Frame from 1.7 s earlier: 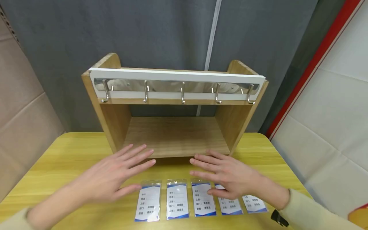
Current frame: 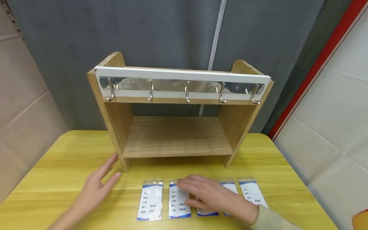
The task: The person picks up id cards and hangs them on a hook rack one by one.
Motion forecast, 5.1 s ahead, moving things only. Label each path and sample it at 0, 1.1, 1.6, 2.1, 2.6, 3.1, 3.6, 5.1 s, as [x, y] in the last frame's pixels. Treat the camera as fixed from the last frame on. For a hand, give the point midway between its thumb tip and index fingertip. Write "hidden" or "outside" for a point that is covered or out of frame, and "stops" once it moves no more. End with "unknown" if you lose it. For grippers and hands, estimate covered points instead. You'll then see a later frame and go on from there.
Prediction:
white and blue ID card in clear sleeve: [151, 201] [151, 201] [151, 201] [151, 201] [151, 200] [152, 200] [152, 200] [154, 190]
left hand: [117, 164] [123, 146] [122, 147] stops
right hand: [179, 197] [161, 185] [156, 189] [156, 190] [155, 190] [155, 191] [155, 190] [157, 175]

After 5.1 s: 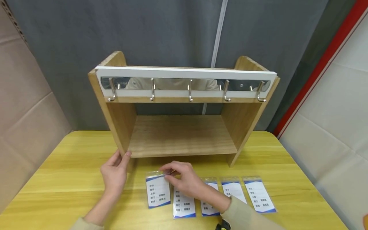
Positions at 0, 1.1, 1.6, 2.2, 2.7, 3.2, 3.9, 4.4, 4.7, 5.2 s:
white and blue ID card in clear sleeve: [158, 190] [163, 170] [162, 160] [158, 149] [154, 140] [147, 135] [138, 127] [132, 125] [128, 124] [119, 125]
right hand: [161, 176] [168, 160] [170, 149] [164, 138] [161, 130] [154, 124] [145, 115] [140, 111] [136, 111] [126, 111]

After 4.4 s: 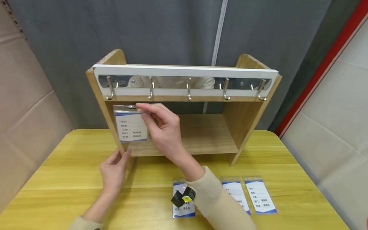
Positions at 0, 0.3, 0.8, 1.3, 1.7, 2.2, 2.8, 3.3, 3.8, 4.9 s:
white and blue ID card in clear sleeve: [131, 124] [127, 123] [117, 124] [111, 121] [109, 120] [108, 122] [108, 122] [109, 126] [110, 127] [114, 116]
right hand: [138, 110] [134, 110] [124, 109] [118, 106] [115, 103] [114, 102] [114, 100] [114, 101] [115, 101] [123, 100]

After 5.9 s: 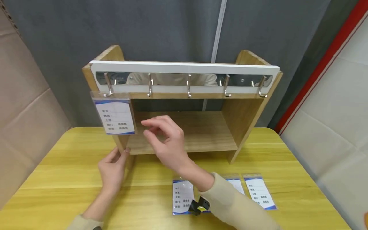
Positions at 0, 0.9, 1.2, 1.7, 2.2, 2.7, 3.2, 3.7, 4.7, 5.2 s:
right hand: [142, 128] [179, 149] [181, 157] [180, 163] [182, 174] [183, 183] [185, 185] [185, 185] [184, 183] [182, 178]

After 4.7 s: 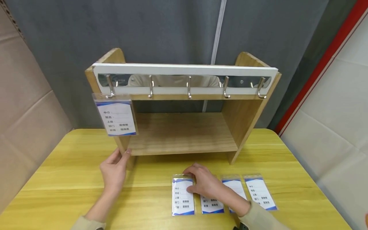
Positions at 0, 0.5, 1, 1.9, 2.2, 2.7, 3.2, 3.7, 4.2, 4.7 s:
white and blue ID card in clear sleeve: [183, 195] [182, 194] [181, 193] [180, 185] [178, 179] [174, 172] [170, 163] [165, 156] [160, 148] [158, 137]
right hand: [184, 184] [183, 179] [182, 178] [181, 169] [180, 164] [176, 156] [174, 148] [170, 141] [166, 135] [164, 122]

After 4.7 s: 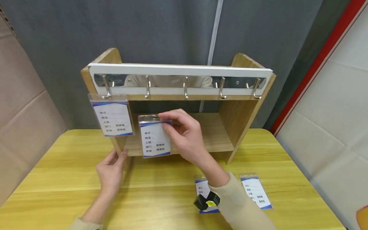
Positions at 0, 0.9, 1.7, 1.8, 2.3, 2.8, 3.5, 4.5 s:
white and blue ID card in clear sleeve: [155, 137] [149, 125] [146, 122] [146, 122] [147, 124] [150, 120] [148, 114] [150, 114]
right hand: [161, 122] [153, 108] [151, 101] [151, 101] [152, 100] [153, 98] [156, 99] [172, 114]

